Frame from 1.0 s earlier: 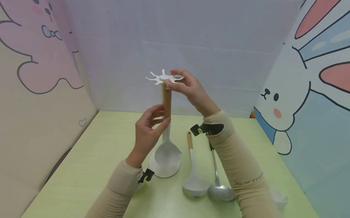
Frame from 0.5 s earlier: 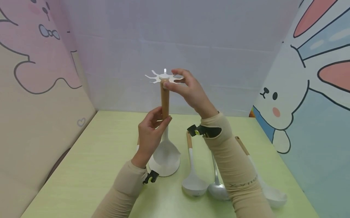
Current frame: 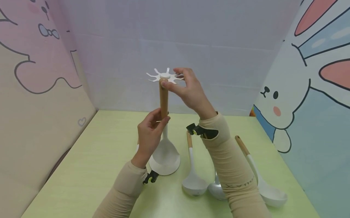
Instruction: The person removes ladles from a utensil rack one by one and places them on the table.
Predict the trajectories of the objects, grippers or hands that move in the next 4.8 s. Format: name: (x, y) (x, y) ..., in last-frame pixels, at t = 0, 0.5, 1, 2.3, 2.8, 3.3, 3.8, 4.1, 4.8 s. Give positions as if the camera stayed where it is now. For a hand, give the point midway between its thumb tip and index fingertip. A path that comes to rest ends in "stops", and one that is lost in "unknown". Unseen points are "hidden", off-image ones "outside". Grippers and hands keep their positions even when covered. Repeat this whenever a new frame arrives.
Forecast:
white ladle with wooden handle: (165, 122) (164, 122) (164, 122) (161, 122) (148, 122) (125, 119) (115, 124) (111, 128) (107, 143)
left hand: (166, 114) (166, 114) (165, 113) (163, 114) (151, 114) (127, 108) (117, 111) (115, 113) (112, 124)

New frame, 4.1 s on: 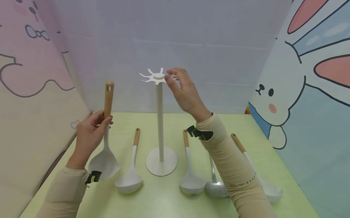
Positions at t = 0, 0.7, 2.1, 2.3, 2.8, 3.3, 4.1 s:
white ladle with wooden handle: (106, 131) (103, 146) (106, 155) (106, 156) (107, 157) (108, 158) hidden
left hand: (110, 116) (107, 127) (110, 138) (111, 139) (113, 141) (114, 143) unknown
right hand: (166, 75) (165, 76) (167, 74) (168, 74) (177, 89) (172, 132) unknown

